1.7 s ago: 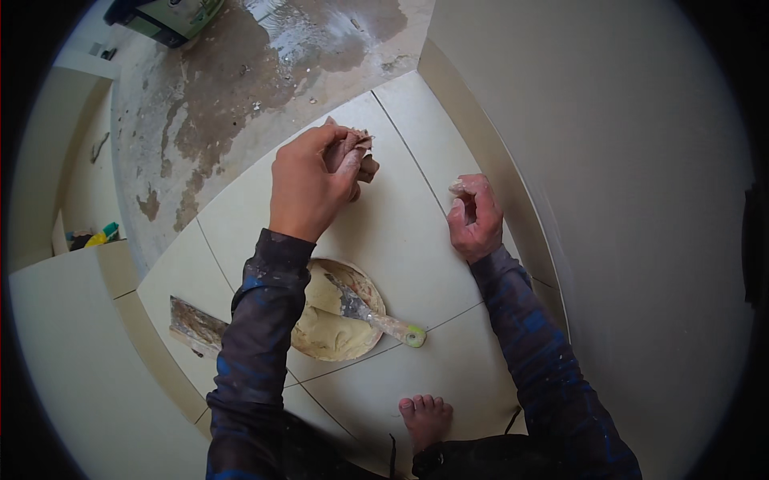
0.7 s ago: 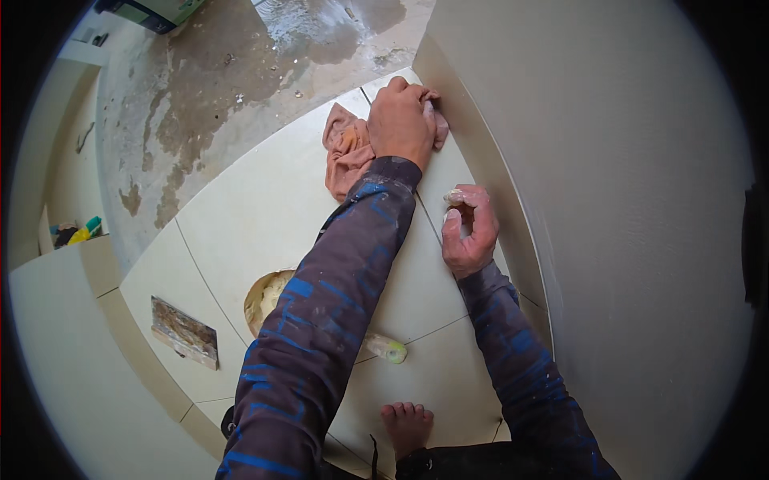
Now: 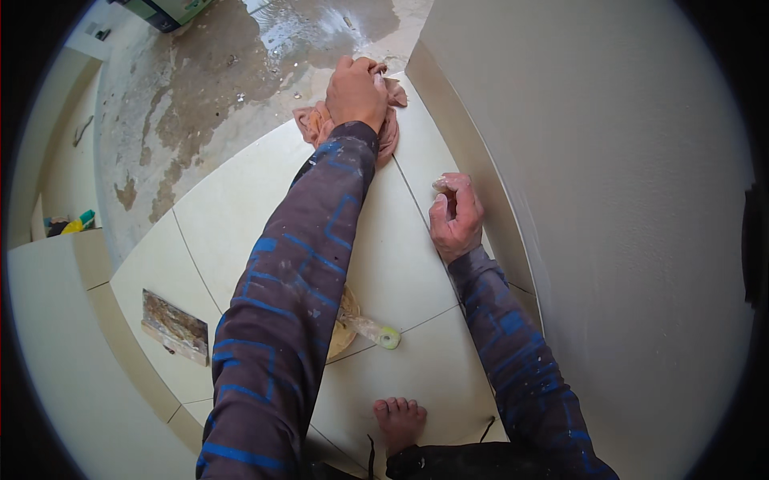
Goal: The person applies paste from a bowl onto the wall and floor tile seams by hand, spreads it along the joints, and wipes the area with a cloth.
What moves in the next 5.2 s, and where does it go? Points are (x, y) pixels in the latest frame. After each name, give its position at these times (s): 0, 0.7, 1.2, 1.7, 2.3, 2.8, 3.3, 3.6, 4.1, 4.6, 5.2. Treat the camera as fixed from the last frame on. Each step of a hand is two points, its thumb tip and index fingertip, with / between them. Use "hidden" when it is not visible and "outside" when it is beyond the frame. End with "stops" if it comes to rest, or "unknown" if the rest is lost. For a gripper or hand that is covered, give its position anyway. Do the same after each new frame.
pink cloth rag: (375, 120) (185, 324) (184, 338) (190, 344) (196, 326) (188, 322) (199, 317) (196, 324) (197, 348) (203, 349) (204, 347)
left hand: (377, 74)/(376, 66) (173, 338)/(167, 326) (175, 348)/(170, 338) (177, 354)/(172, 343) (181, 337)/(177, 326) (175, 334)/(171, 323) (182, 328)/(179, 317) (181, 334)/(178, 324) (184, 356)/(180, 346) stops
right hand: (443, 197)/(443, 180) (378, 118)/(383, 108) (411, 207)/(417, 198) (465, 347)/(470, 342) (380, 150)/(369, 128) (385, 193)/(369, 166) (380, 145)/(363, 124) (419, 242)/(407, 213) (462, 374)/(450, 350) (495, 366)/(479, 344) (485, 359)/(469, 335)

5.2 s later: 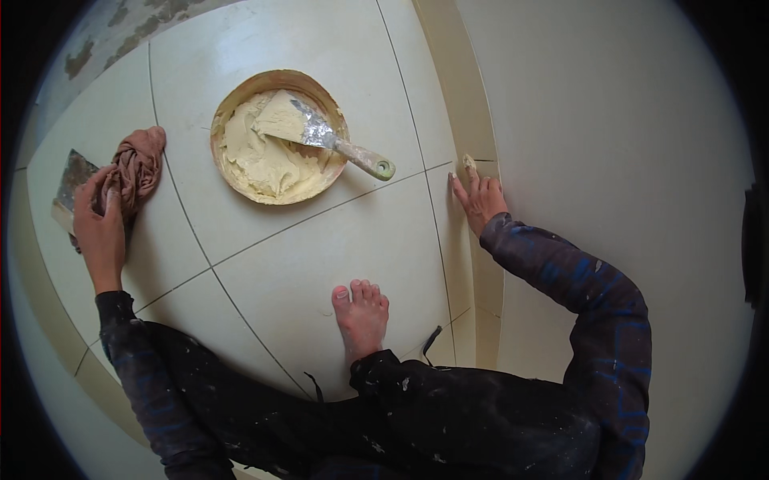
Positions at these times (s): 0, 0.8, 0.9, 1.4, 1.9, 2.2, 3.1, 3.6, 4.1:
left hand: (108, 182)/(108, 163) (99, 188)/(99, 167) (103, 187)/(103, 165) (104, 187)/(104, 166) (95, 191)/(94, 170) (104, 182)/(104, 163) (102, 178)/(101, 160) (115, 170)/(114, 153) (105, 177)/(103, 160)
right hand: (474, 195)/(455, 172) (476, 200)/(467, 173) (475, 206)/(464, 180) (467, 198)/(457, 168) (477, 197)/(471, 181) (496, 214)/(475, 187) (477, 199)/(479, 190) (472, 187)/(471, 173) (462, 211)/(460, 195)

